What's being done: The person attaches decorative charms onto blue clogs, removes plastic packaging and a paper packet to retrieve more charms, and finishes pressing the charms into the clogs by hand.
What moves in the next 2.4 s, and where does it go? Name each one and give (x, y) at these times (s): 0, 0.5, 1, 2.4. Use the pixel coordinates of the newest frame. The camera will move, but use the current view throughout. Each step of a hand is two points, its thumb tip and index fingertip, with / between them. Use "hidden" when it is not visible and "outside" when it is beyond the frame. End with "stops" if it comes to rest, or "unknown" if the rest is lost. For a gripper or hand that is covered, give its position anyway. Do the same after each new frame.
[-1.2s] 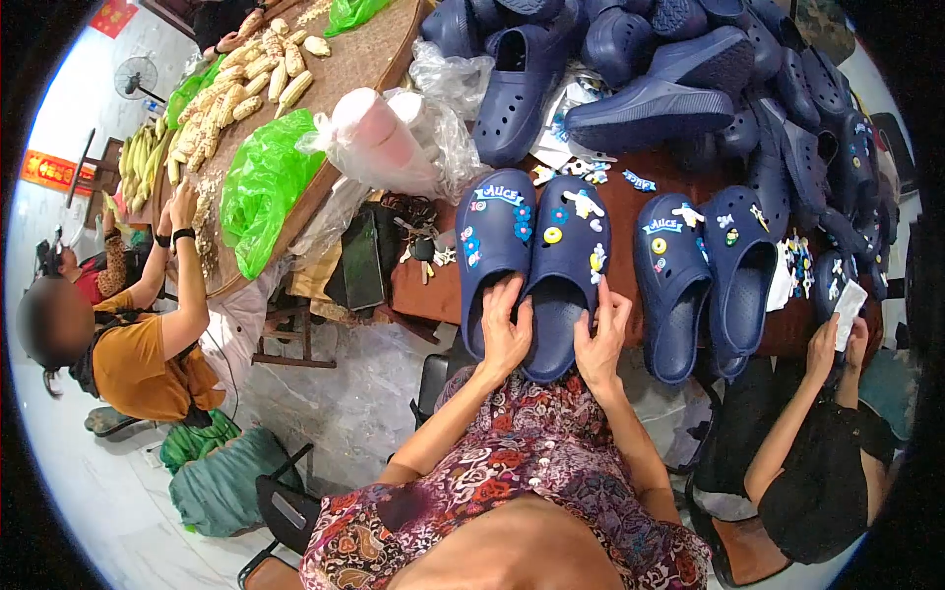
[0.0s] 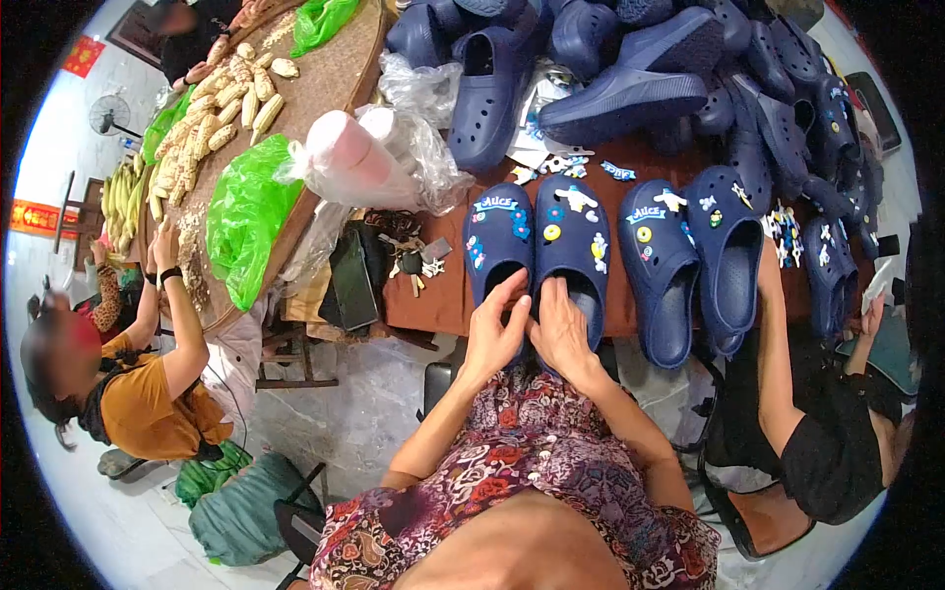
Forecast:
navy clog with yellow ring and white charms: (570, 263) (575, 260) (556, 253) (550, 263)
left hand: (527, 299)/(521, 272) (497, 307)/(466, 267) (470, 292)/(447, 254) (565, 137)/(550, 99)
right hand: (524, 311)/(543, 283) (529, 298)/(546, 282) (500, 293)/(526, 270) (686, 40)/(728, 61)

